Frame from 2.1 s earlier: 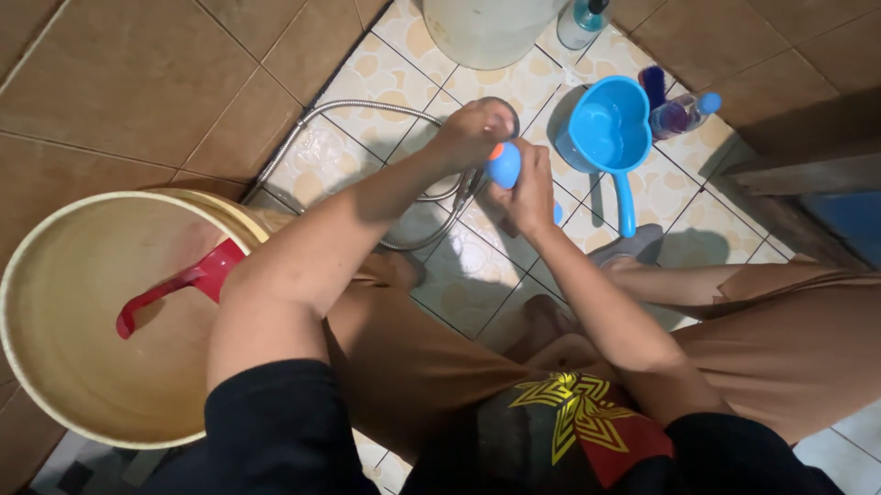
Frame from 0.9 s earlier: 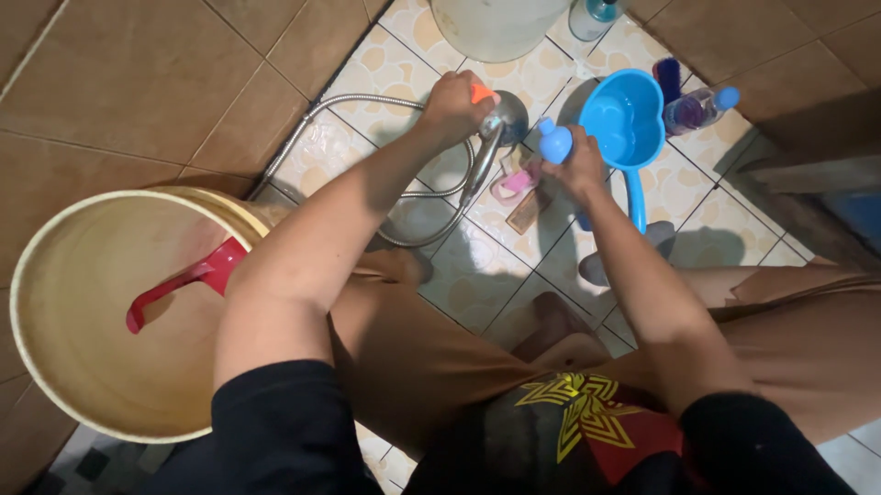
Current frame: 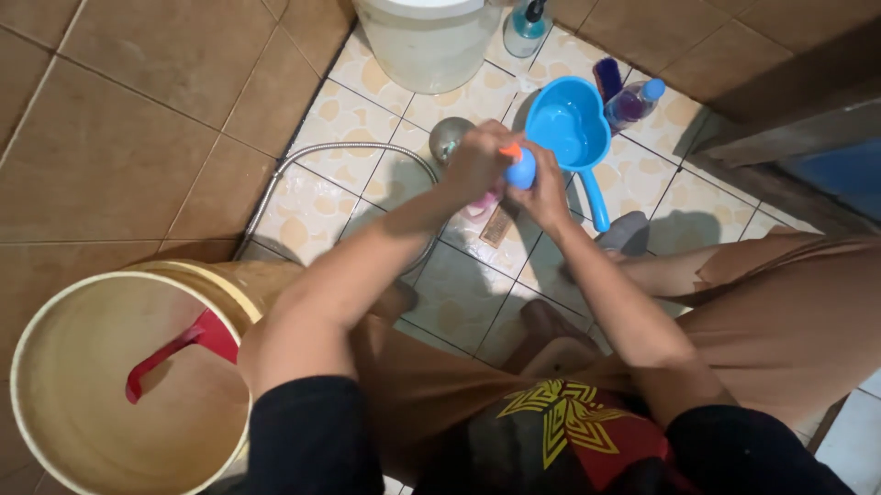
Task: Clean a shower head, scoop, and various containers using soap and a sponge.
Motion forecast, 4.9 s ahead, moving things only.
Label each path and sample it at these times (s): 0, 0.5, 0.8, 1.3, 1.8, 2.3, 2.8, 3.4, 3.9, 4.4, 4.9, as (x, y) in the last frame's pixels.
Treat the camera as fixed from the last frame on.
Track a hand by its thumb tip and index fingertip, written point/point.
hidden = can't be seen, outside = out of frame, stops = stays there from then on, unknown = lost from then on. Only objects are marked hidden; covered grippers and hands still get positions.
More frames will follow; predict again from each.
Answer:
blue cleaner bottle: (519, 172) (539, 171) (519, 110) (556, 50) (559, 50) (559, 50) (559, 50) (559, 50) (559, 50) (559, 50) hidden
orange bottle cap: (511, 151) (556, 153) (546, 93) (580, 17) (572, 21) (572, 21) (572, 21) (572, 21) (572, 21) (572, 21) hidden
chrome shower head with hose: (450, 143) (450, 143) (450, 143) (453, 145) (448, 152) (454, 143) (458, 129) (483, 95) (505, 17) (513, 23) (499, 85)
wooden scrub brush: (497, 226) (497, 226) (497, 226) (497, 226) (495, 220) (501, 210) (507, 198) (551, 135) (486, 64) (475, 88) (495, 41)
left hand: (510, 159)/(523, 134) (528, 156)/(538, 113) (447, 135)/(439, 109) (449, 193)/(434, 183) (454, 196)/(443, 183) (460, 195)/(448, 179) (463, 190)/(455, 174) (490, 146)/(477, 142) (497, 107)/(488, 94) (490, 120)/(481, 110) (491, 129)/(483, 122)
right hand: (510, 184)/(523, 140) (525, 184)/(548, 143) (508, 120)/(545, 72) (545, 49)/(579, 14) (478, 224)/(513, 210) (474, 208)/(467, 173) (503, 212)/(516, 180) (558, 110)/(574, 96) (492, 84)/(498, 29) (481, 107)/(463, 75) (523, 84)/(489, 61)

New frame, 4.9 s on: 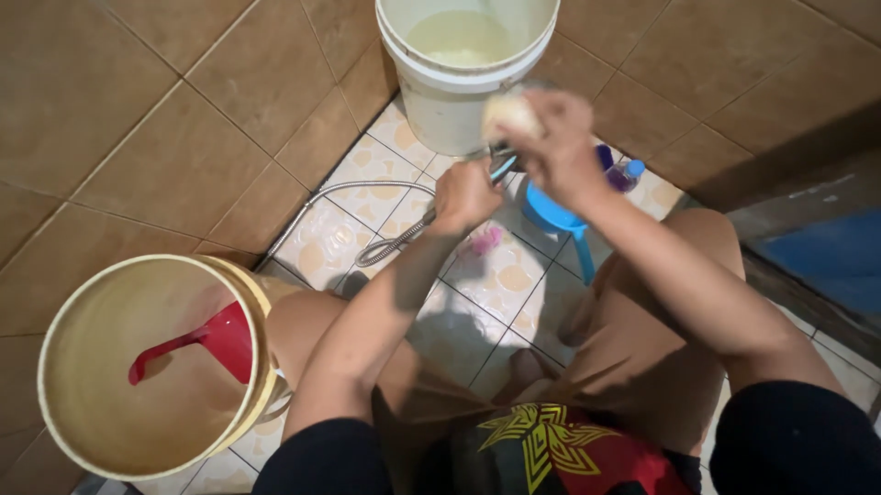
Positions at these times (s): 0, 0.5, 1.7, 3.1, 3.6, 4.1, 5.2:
chrome shower head with hose: (509, 154) (531, 129) (512, 151) (504, 133) (496, 136) (492, 121) (486, 126)
wooden scrub brush: (509, 117) (572, 51) (515, 100) (541, 82) (531, 90) (496, 147) (525, 128)
left hand: (500, 187)/(493, 181) (500, 185)/(499, 175) (493, 198)/(488, 191) (485, 185)/(478, 177) (479, 191)/(469, 188) (477, 187)/(470, 179) (479, 192)/(468, 188)
right hand: (528, 153)/(504, 132) (571, 86)/(573, 53) (521, 128)/(502, 106) (542, 112)/(540, 78) (531, 122)/(528, 93) (500, 175)/(484, 152) (523, 162)/(517, 131)

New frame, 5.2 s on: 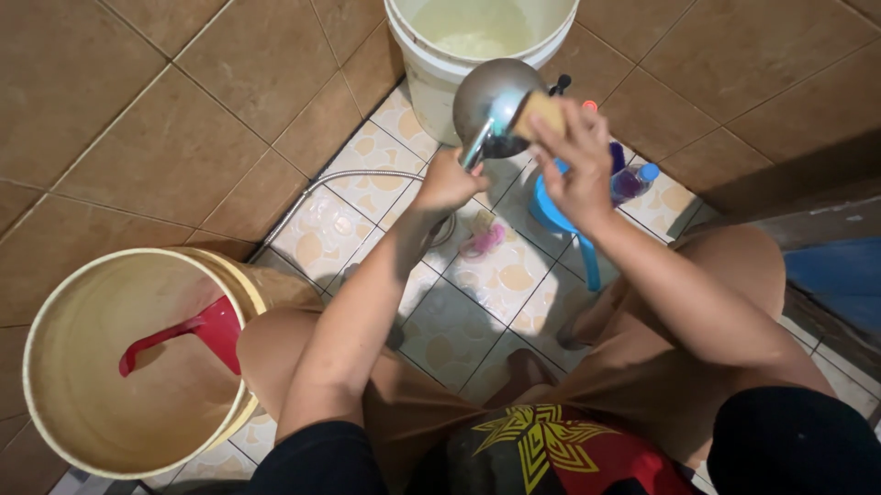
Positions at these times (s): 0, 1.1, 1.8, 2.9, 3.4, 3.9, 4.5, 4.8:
chrome shower head with hose: (497, 111) (494, 113) (495, 108) (500, 103) (511, 97) (506, 88) (487, 93) (489, 92)
wooden scrub brush: (541, 117) (540, 111) (518, 140) (490, 175) (497, 149) (507, 120) stops
left hand: (486, 181)/(475, 176) (494, 179)/(481, 174) (504, 170)/(507, 164) (466, 114)/(523, 133) (471, 113)/(517, 134) (482, 122)/(510, 141) stops
right hand: (535, 152)/(531, 119) (533, 146)/(533, 108) (502, 163)/(514, 121) (492, 209)/(476, 182) (493, 179)/(484, 156) (510, 154)/(498, 126) stops

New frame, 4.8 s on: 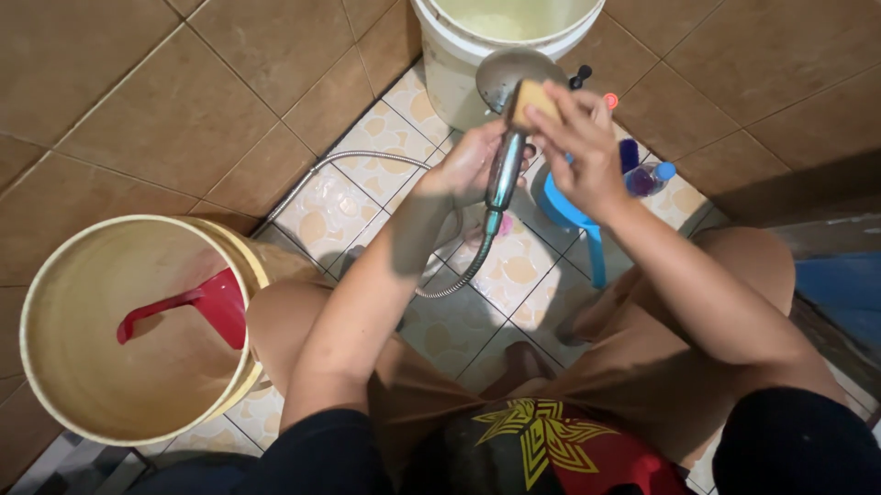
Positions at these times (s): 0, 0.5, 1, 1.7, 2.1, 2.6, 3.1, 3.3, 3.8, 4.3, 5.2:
chrome shower head with hose: (515, 81) (506, 82) (499, 70) (497, 51) (535, 50) (498, 35) (514, 37) (515, 35) (533, 46) (580, 61) (624, 49)
wooden scrub brush: (534, 107) (526, 122) (498, 177) (528, 127) (510, 162) (496, 157) (493, 177) (494, 155) (507, 125) (548, 88) (560, 100)
left hand: (506, 112)/(533, 131) (500, 115)/(526, 129) (499, 109)/(512, 126) (507, 96)/(519, 92) (489, 81)/(525, 93) (455, 66)/(482, 104) (468, 71)/(482, 108) (472, 67)/(484, 109) (473, 85)/(516, 96) (516, 123)/(519, 121) (525, 138)/(524, 133)
right hand: (538, 140)/(529, 111) (526, 153)/(517, 127) (506, 208)/(483, 193) (531, 160)/(519, 140) (508, 204)/(503, 166) (500, 195)/(496, 159) (497, 218)/(494, 183) (491, 192)/(493, 157) (503, 158)/(512, 125) (533, 127)/(546, 91) (554, 137)/(558, 102)

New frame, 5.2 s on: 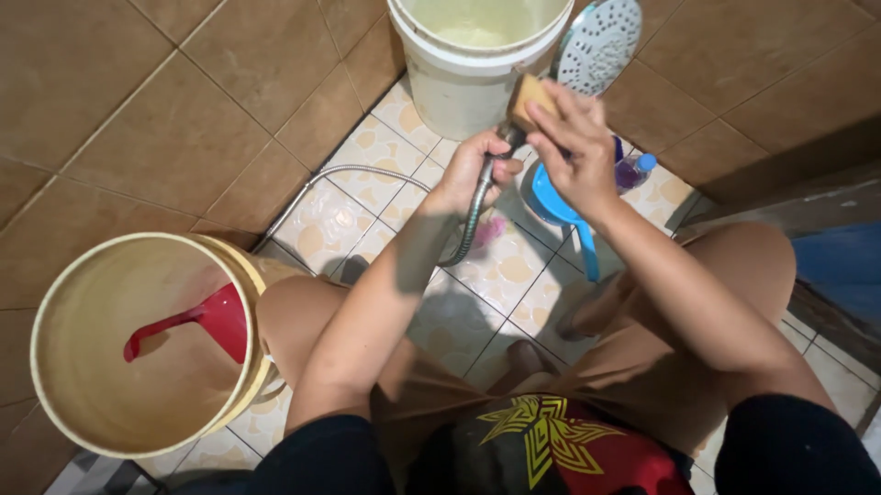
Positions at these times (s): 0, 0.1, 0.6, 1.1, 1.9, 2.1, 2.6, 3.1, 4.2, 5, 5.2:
chrome shower head with hose: (593, 49) (603, 40) (596, 38) (578, 40) (580, 27) (568, 26) (577, 24) outside (572, 16) (457, 59) (439, 96)
wooden scrub brush: (533, 103) (546, 77) (535, 85) (511, 114) (526, 76) (499, 123) (521, 78) (538, 69) (543, 64) (533, 132) (514, 170)
left hand: (504, 141)/(503, 137) (508, 137)/(514, 127) (490, 113)/(513, 138) (483, 111)/(507, 141) (487, 108)/(503, 134) (482, 102)/(502, 138) (482, 104)/(501, 130) (484, 96)/(485, 124) (485, 108)/(495, 135) (420, 82)/(457, 83) (421, 91)/(452, 88)
right hand: (530, 139)/(531, 106) (541, 116)/(542, 82) (534, 125)/(525, 94) (515, 150)/(504, 122) (524, 113)/(519, 80) (505, 157)/(495, 126) (522, 116)/(518, 85) (528, 110)/(535, 75) (542, 97)/(535, 70) (561, 115)/(532, 102) (528, 153)/(507, 151)

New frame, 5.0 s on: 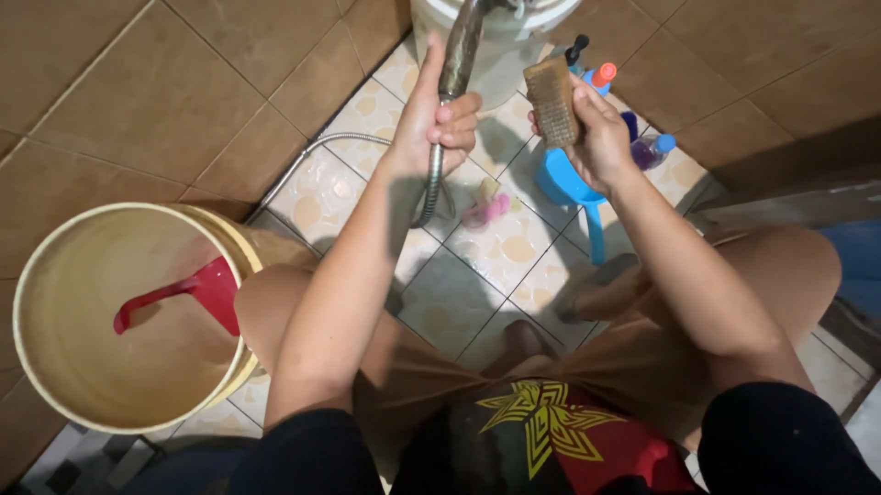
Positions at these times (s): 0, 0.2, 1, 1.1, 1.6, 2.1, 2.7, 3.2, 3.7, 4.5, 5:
chrome shower head with hose: (475, 16) (453, 58) (551, 20) (548, 13) (568, 30) (622, 40) (602, 45) (570, 35) (582, 51) (587, 56) (641, 14)
wooden scrub brush: (552, 102) (526, 143) (529, 187) (530, 193) (532, 219) stops
pink and yellow mesh sponge: (486, 206) (486, 206) (491, 221) (490, 218) (637, 0) (569, 76) outside (589, 44) outside outside (571, 20)
left hand: (433, 41)/(473, 44) (434, 51)/(467, 50) (465, 75)/(514, 77) (461, 71)/(512, 73) (538, 139)/(538, 110) (549, 151)/(542, 141) (533, 148)/(547, 116) (550, 138)/(536, 130) (546, 132)/(535, 123) (551, 127)/(547, 121) (555, 121)/(543, 119)
right hand: (581, 86)/(550, 71) (541, 126)/(518, 123) (490, 235)/(492, 227) (492, 219)/(498, 214) (670, 19)/outside (534, 111)/(556, 111) outside (565, 44)/(593, 34) outside outside (558, 33)/(562, 20)

